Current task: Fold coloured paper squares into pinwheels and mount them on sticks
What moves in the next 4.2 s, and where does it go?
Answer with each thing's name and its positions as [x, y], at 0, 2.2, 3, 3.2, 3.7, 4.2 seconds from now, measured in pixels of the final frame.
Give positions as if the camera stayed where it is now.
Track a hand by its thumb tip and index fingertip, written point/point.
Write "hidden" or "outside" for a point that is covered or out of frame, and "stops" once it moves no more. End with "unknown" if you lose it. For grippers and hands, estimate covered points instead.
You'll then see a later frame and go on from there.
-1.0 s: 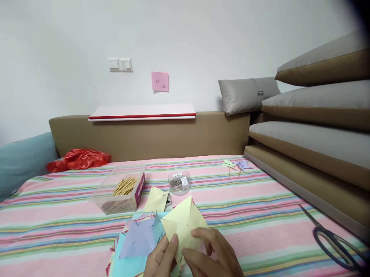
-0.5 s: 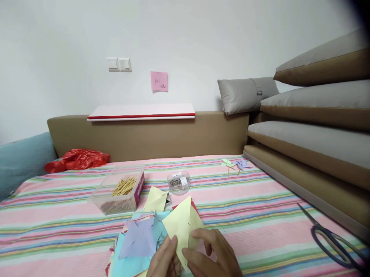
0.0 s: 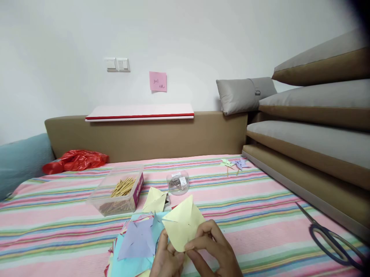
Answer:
yellow paper pinwheel: [183, 223] [192, 240] [192, 238] [191, 238] [190, 238] [181, 238]
left hand: [185, 248]/[180, 222] [196, 248]/[192, 226] [196, 243]/[193, 230] [195, 243]/[192, 230] [194, 242]/[190, 230] [183, 234]/[176, 214]
right hand: [193, 248]/[186, 250] [201, 239]/[197, 241] [201, 240]/[202, 243] [201, 238]/[202, 244] [201, 236]/[202, 243] [207, 255]/[195, 252]

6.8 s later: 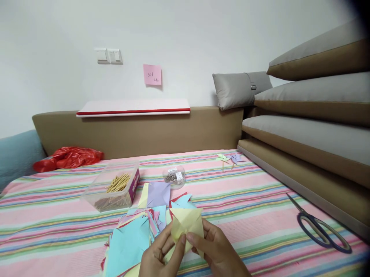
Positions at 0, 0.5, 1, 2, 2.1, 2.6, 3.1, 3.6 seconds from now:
yellow paper pinwheel: [186, 228] [186, 227] [186, 223] [123, 219] [122, 220] [106, 224] stops
right hand: [188, 234]/[183, 225] [189, 232]/[184, 234] [194, 228]/[183, 215] [179, 246]/[174, 228] [178, 246]/[171, 226] [195, 221]/[182, 196] [181, 222]/[178, 204] [188, 215]/[178, 197]

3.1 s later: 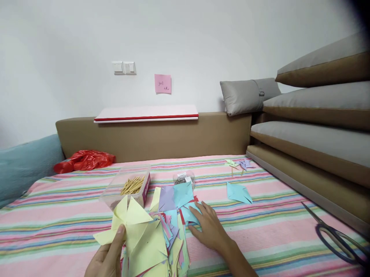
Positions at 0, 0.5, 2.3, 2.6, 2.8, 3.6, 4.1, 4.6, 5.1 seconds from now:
yellow paper pinwheel: [125, 222] [126, 221] hidden [109, 226] [108, 227] [99, 231] [118, 229] [123, 235] [133, 226]
bunch of red, blue and purple paper squares: [180, 202] [180, 202] [170, 196] [167, 197] [166, 193] [154, 245] [155, 243] [152, 240] [151, 250]
right hand: [193, 227]/[190, 208] [199, 220]/[189, 201] [168, 192]/[168, 188] [165, 193]/[167, 191] [163, 190]/[165, 188] [157, 246]/[156, 233] [161, 222]/[167, 200] [151, 245]/[154, 221] [166, 246]/[158, 236]

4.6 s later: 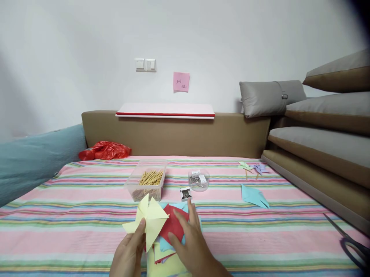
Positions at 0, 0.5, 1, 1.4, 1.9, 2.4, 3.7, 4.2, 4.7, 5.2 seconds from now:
yellow paper pinwheel: [147, 219] [156, 212] [158, 211] [150, 212] [125, 219] [119, 218] [158, 208] [191, 211] [207, 229] [197, 217]
bunch of red, blue and purple paper squares: [173, 227] [155, 234] stops
light blue paper square: [254, 196] [254, 196] [253, 192] [222, 188] [171, 231] [176, 229] [190, 222] stops
left hand: [148, 221]/[150, 219] [156, 216]/[160, 209] [160, 215]/[163, 208] [151, 216]/[153, 209] [128, 223]/[130, 211] [117, 224]/[119, 210] [157, 212]/[162, 208] [192, 208]/[191, 209] [208, 219]/[212, 225] [199, 211]/[199, 212]
right hand: [172, 231]/[173, 210] [187, 234]/[178, 224] [249, 196]/[249, 188] [227, 198]/[216, 186] [154, 275]/[160, 240] [146, 245]/[145, 227] [207, 214]/[197, 212] [218, 220]/[210, 208] [225, 245]/[218, 245] [233, 231]/[219, 226]

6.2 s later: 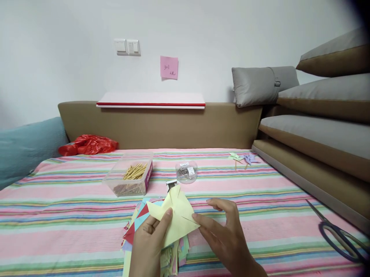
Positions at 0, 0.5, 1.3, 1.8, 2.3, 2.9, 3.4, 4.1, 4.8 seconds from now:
yellow paper pinwheel: [175, 215] [178, 225] [184, 234] [186, 227] [186, 226] [190, 224] [190, 218] [191, 225] [188, 223]
left hand: [175, 210]/[173, 205] [185, 221]/[184, 226] [190, 229]/[193, 233] [192, 224]/[191, 232] [190, 217]/[196, 222] [193, 219]/[198, 221] [189, 216]/[193, 232] [191, 220]/[190, 239] [193, 220]/[194, 232]
right hand: [205, 220]/[194, 218] [191, 235]/[188, 239] [191, 270]/[187, 268] [191, 234]/[190, 241] [195, 225]/[192, 231] [199, 223]/[200, 219] [201, 219]/[209, 204] [204, 212]/[205, 212] [204, 222]/[197, 223]

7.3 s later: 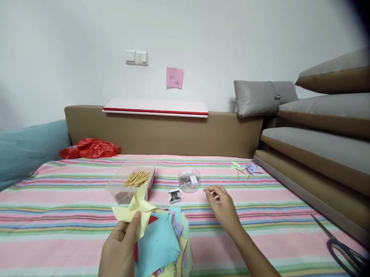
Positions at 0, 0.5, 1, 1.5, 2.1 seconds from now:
right hand: [206, 191]/[202, 194] [175, 202]/[177, 197] [173, 202]/[175, 196] [173, 202]/[175, 197] [179, 197]/[181, 194]

